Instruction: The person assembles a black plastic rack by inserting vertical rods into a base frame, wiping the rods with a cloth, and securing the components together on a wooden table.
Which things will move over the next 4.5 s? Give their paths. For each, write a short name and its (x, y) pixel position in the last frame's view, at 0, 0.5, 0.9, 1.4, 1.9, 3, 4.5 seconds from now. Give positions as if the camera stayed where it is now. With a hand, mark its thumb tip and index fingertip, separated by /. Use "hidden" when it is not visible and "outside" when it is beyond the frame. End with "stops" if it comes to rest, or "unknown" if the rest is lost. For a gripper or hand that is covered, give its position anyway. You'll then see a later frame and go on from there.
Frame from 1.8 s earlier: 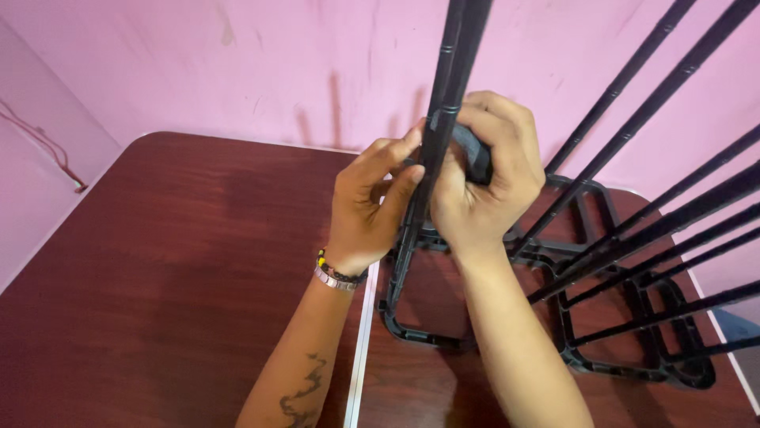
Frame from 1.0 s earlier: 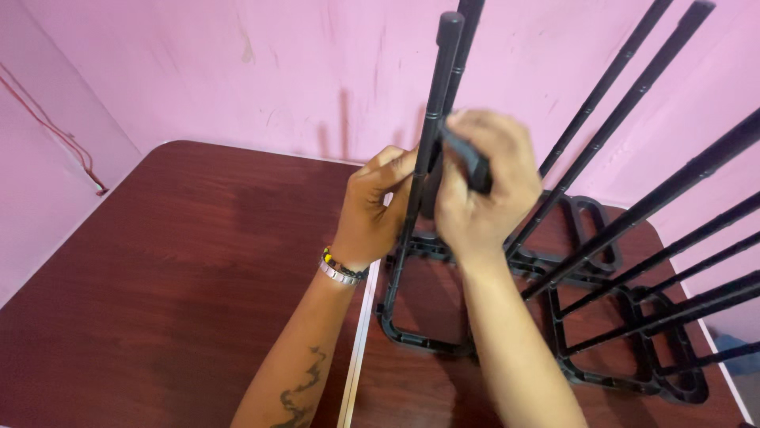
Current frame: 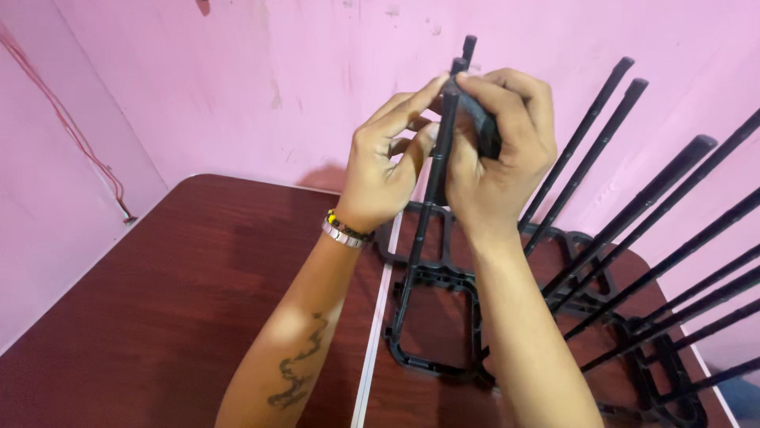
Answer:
dark gray cloth with yellow trim: (477, 122) (499, 93) (470, 94) (478, 95) (470, 122) (478, 109) (516, 107)
black rack base with upright rods: (552, 327) (554, 319) (546, 312) (555, 317) (549, 320) (557, 318) (554, 311)
left hand: (433, 131)/(443, 77) (452, 148)/(461, 102) (434, 147)/(447, 107) (444, 150)/(457, 108) (445, 162)/(428, 140) (444, 201)/(436, 174) (449, 198)/(450, 181)
right hand: (467, 115)/(465, 91) (494, 85)/(493, 64) (471, 91)/(471, 60) (469, 94)/(480, 64) (460, 119)/(489, 82) (473, 98)/(491, 68) (498, 108)/(511, 95)

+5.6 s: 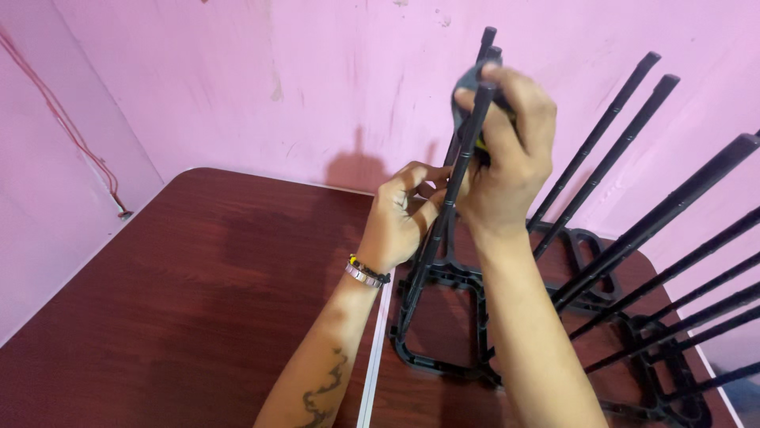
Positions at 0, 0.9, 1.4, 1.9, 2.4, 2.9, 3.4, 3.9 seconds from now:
dark gray cloth with yellow trim: (475, 105) (482, 120) (483, 144) (468, 225) (499, 212) (456, 284) (456, 320) (514, 372)
black rack base with upright rods: (564, 319) (558, 321) (564, 320) (558, 313) (571, 325) (568, 323) (566, 315) (546, 311)
left hand: (446, 196)/(453, 176) (454, 197)/(456, 180) (461, 203)/(463, 175) (448, 226)/(452, 206) (428, 227)/(427, 191) (445, 287)/(441, 242) (424, 320)/(420, 282) (403, 310)/(397, 285)
right hand: (453, 108)/(462, 95) (491, 124)/(486, 103) (487, 143)/(484, 128) (465, 225)/(460, 210) (497, 205)/(512, 189) (450, 278)/(453, 262) (457, 314)/(453, 301) (490, 370)/(512, 357)

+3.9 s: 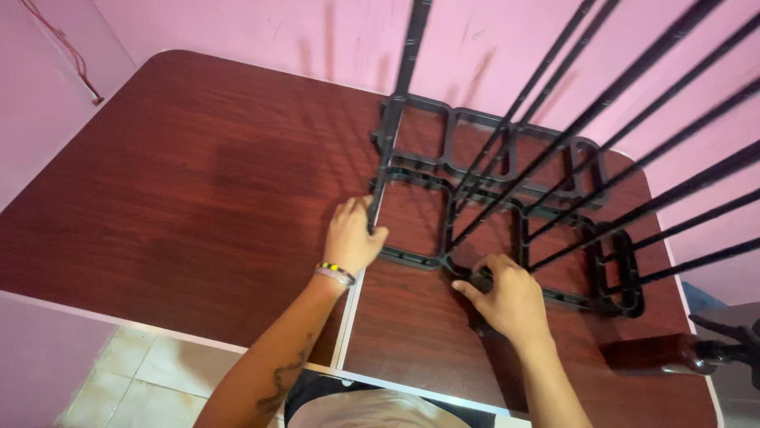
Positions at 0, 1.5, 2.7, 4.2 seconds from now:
dark gray cloth with yellow trim: (481, 285) (552, 313) (402, 271) (398, 289)
black rack base with upright rods: (520, 228) (417, 210) (286, 174) (266, 172)
black plastic end frame: (505, 152) (505, 152) (505, 152) (565, 51)
left hand: (377, 226)/(371, 201) (429, 300)/(426, 262) (365, 273)/(353, 237) (192, 213)/(162, 187)
right hand: (458, 283)/(481, 272) (538, 285)/(560, 280) (390, 248)/(393, 234) (510, 146)/(512, 121)

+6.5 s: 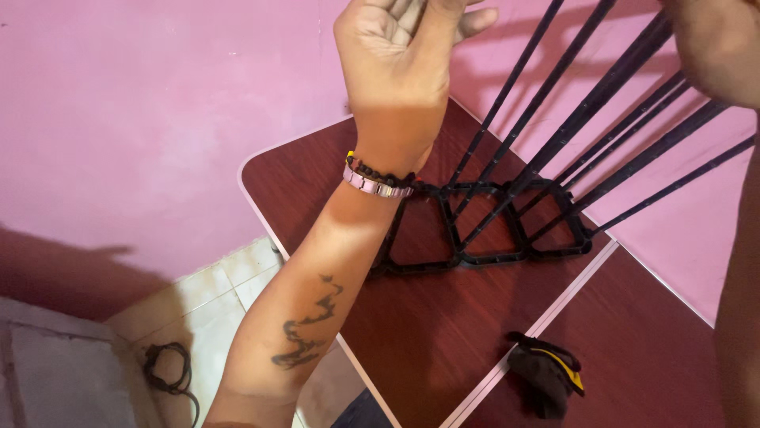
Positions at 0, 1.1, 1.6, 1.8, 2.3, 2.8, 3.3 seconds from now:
left hand: outside outside/(451, 5) outside unknown

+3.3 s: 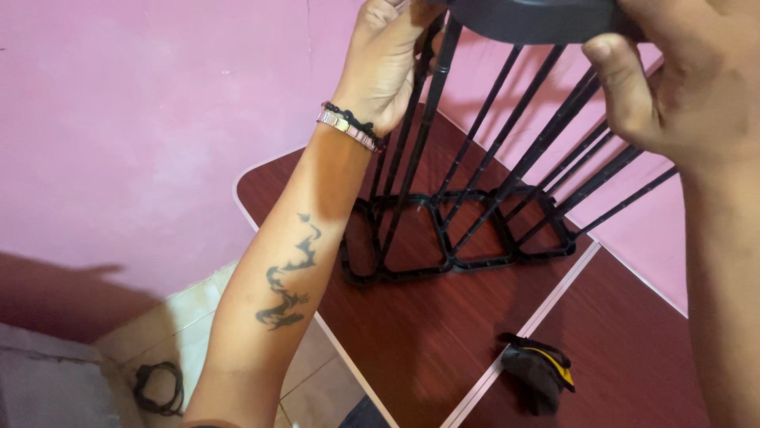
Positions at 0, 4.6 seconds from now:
black plastic end frame: (552, 18) (567, 4)
right hand: (624, 28)/(616, 23) (607, 48)/(621, 8)

